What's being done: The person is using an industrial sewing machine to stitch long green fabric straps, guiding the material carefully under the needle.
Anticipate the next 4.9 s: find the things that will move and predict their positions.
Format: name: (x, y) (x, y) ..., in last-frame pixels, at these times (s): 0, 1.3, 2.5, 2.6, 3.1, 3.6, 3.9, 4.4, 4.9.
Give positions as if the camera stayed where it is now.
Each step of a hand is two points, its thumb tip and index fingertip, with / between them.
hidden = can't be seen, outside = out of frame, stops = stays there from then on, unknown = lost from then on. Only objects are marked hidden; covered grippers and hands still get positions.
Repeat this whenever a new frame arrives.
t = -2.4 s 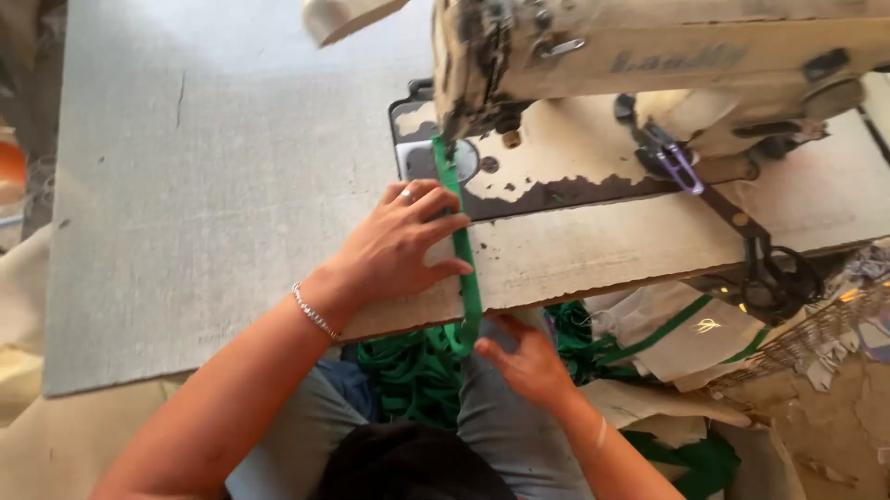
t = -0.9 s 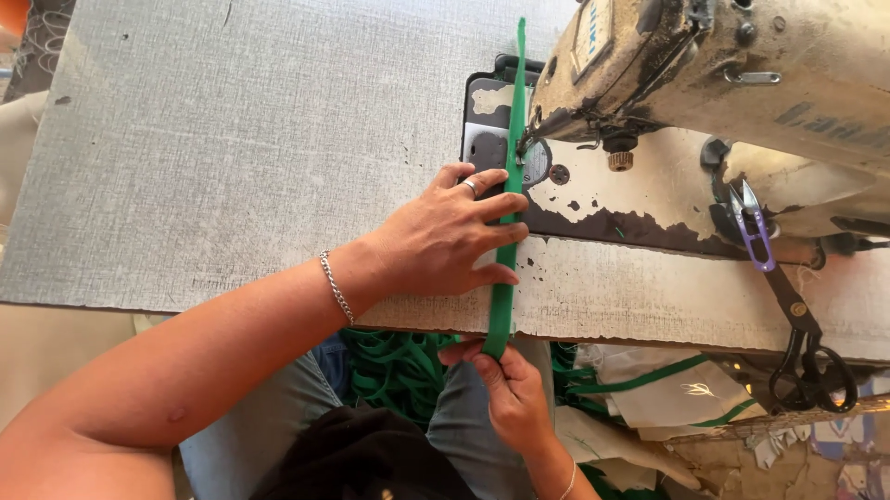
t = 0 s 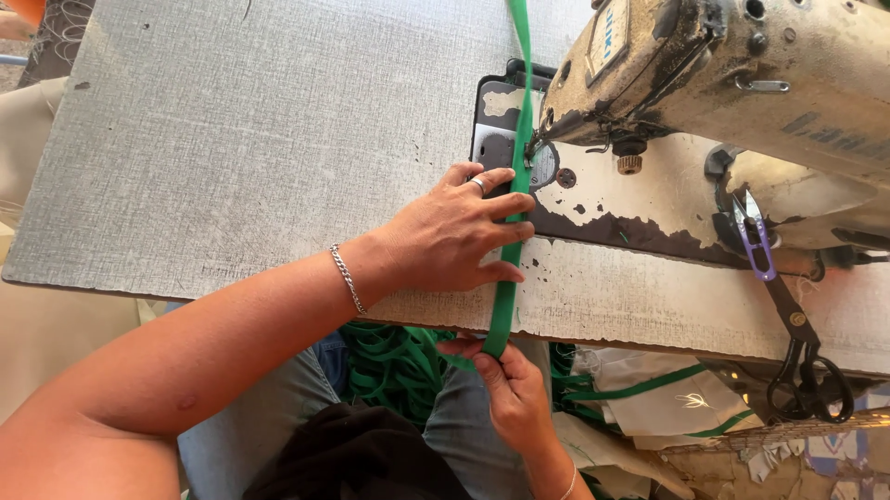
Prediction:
long green fabric strap: (516, 229) (515, 230) (513, 239) (514, 239) (512, 242) (503, 242) (504, 244) (515, 244) (514, 240)
left hand: (522, 282)/(523, 237) (522, 282)/(528, 231) (522, 277)/(528, 226) (522, 277)/(528, 226) (522, 274)/(528, 214) (527, 262)/(530, 211) (528, 265)/(533, 205) (534, 264)/(529, 204) (526, 262)/(524, 213)
right hand: (479, 353)/(454, 349) (482, 360)/(460, 356) (486, 367)/(474, 361) (485, 365)/(473, 360) (484, 368)/(470, 369) (472, 376)/(465, 363) (460, 377)/(502, 347) (506, 348)/(455, 346) (461, 366)/(447, 355)

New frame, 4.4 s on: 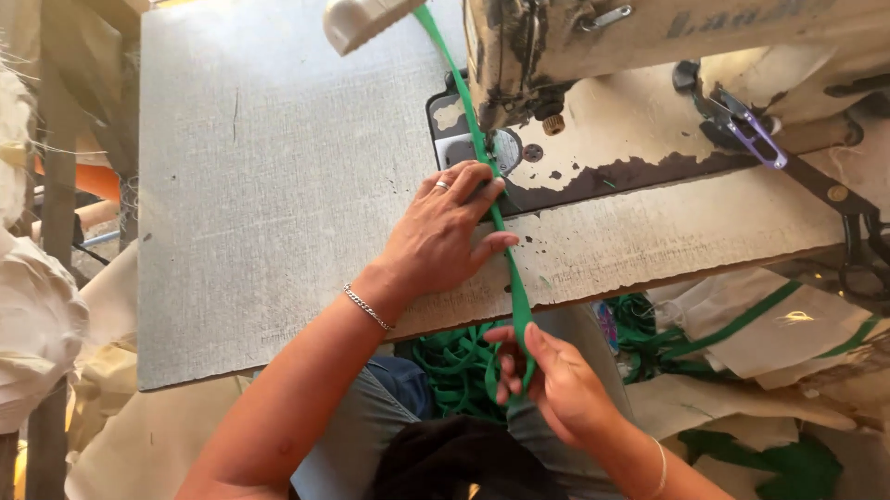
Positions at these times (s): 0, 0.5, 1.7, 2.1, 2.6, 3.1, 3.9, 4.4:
left hand: (518, 241)/(498, 190) (513, 241)/(495, 200) (515, 247)/(510, 206) (515, 245)/(503, 200) (516, 244)/(504, 196) stops
right hand: (529, 325)/(487, 338) (497, 354)/(484, 348) (510, 338)/(510, 363) (506, 335)/(499, 353) (504, 339)/(489, 348) (502, 341)/(486, 346) (503, 345)/(488, 345) (508, 346)/(495, 339)

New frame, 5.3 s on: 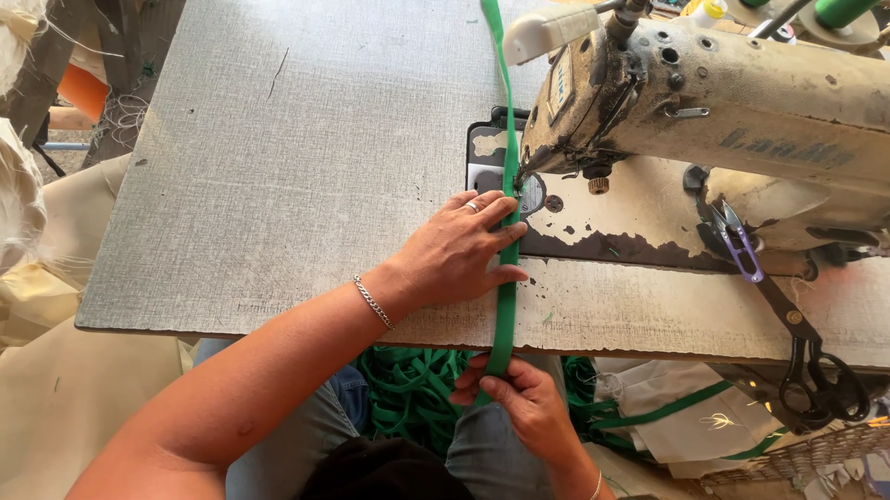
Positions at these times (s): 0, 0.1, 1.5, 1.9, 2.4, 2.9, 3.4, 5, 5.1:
long green fabric strap: (509, 254) (509, 254) (508, 255) (508, 249) (510, 268) (510, 243) (511, 275) (507, 262) (509, 263)
left hand: (527, 280)/(524, 230) (527, 281)/(523, 231) (526, 279)/(522, 227) (524, 267)/(522, 224) (518, 256)/(516, 232) (520, 255)/(513, 208) (522, 267)/(511, 249) (523, 282)/(516, 247) (529, 285)/(529, 251)
right hand: (485, 378)/(472, 365) (485, 378)/(471, 365) (489, 375)/(472, 363) (468, 379)/(474, 382) (485, 402)/(472, 401) (493, 366)/(480, 368) (504, 364)/(494, 373) (483, 376)/(469, 377) (492, 381)/(480, 375)

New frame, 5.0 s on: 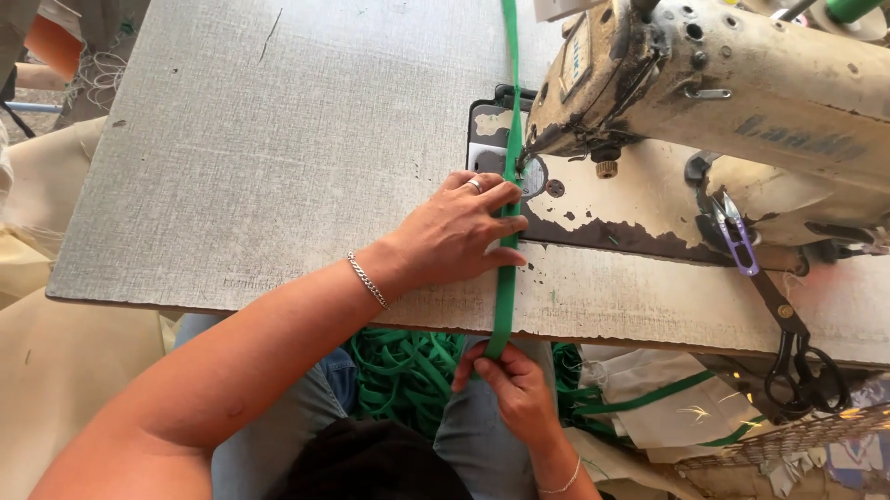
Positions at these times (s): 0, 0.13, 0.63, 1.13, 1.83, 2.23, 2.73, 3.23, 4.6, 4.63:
long green fabric strap: (509, 243) (510, 245) (509, 215) (508, 186) (502, 241) stops
left hand: (525, 264)/(519, 228) (530, 267)/(532, 233) (496, 227)/(490, 220) (509, 244)/(515, 220) (517, 261)/(520, 223) stops

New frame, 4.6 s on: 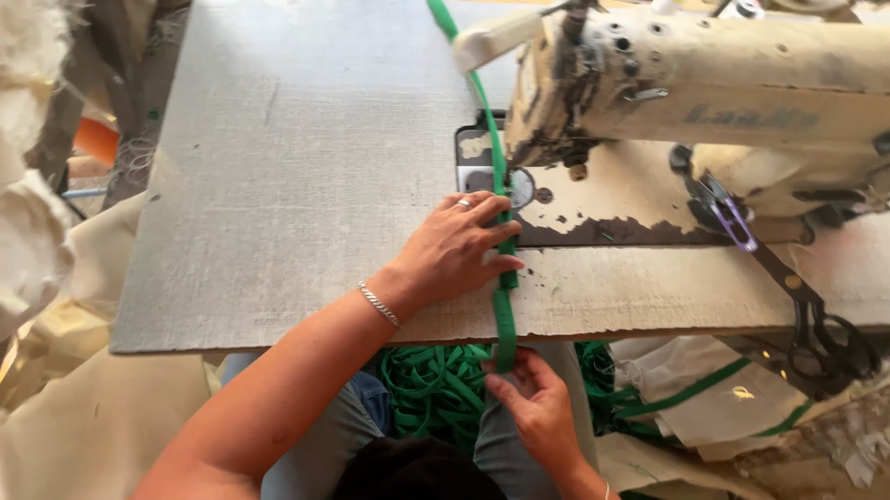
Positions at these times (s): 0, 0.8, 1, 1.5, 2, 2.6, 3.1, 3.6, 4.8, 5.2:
long green fabric strap: (506, 250) (505, 244) (506, 246) (508, 239) (507, 239) (504, 228) (505, 232) stops
left hand: (522, 265)/(518, 231) (524, 264)/(514, 222) (524, 266)/(512, 222) (520, 263)/(513, 220) (516, 252)/(509, 222) (515, 243)/(503, 198) (514, 246)/(505, 207) (463, 186)/(493, 158) (478, 165)/(482, 178) (507, 242)/(502, 224)
right hand: (490, 378)/(495, 359) (514, 364)/(501, 374) (514, 364)/(503, 379) (512, 358)/(495, 364) (500, 359)/(485, 354) (503, 361)/(494, 362) (508, 358)/(498, 374) (521, 356)/(510, 363) stops

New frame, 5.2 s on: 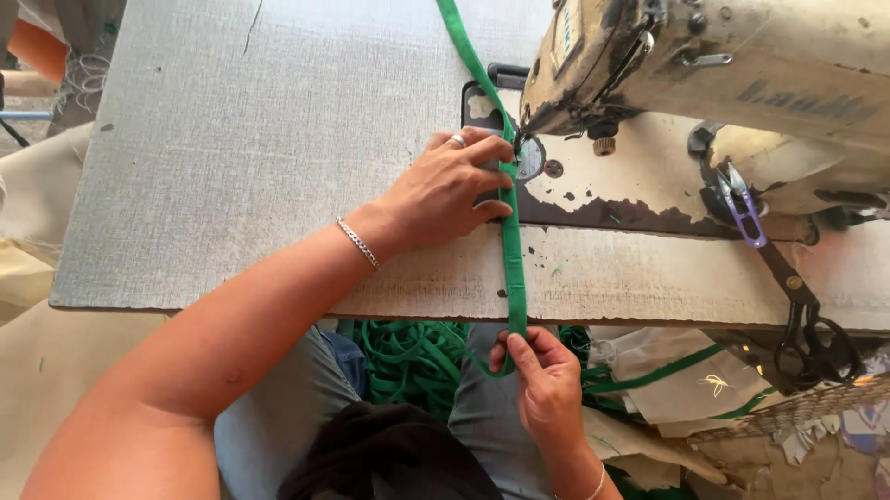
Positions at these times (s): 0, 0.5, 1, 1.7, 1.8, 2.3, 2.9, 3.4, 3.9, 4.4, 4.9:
long green fabric strap: (509, 208) (511, 206) (494, 194) (468, 220) (468, 222) (471, 226) (471, 225) (473, 227) (475, 228) (474, 226) (461, 229)
green oil bottle with red nozzle: hidden hidden hidden (573, 185) (569, 185) (562, 184) (553, 180) (552, 160) (542, 154) stops
left hand: (510, 216)/(506, 196) (514, 215)/(511, 178) (499, 234)/(507, 175) (485, 194)/(498, 168) (485, 193)/(497, 167) (484, 190)/(497, 170) (484, 190)/(498, 169) (484, 190)/(497, 170) (483, 191)/(496, 170) (483, 192)/(497, 170) (476, 195)/(496, 172)
right hand: (515, 338)/(502, 340) (499, 350)/(491, 339) (595, 83)/(657, 50) (555, 211)/(568, 159) (560, 207)/(568, 153) (542, 213)/(580, 161) (524, 190)/(584, 155) (531, 173)/(587, 126) (524, 165)/(565, 128) (528, 159)/(565, 131) (509, 170)/(559, 132)

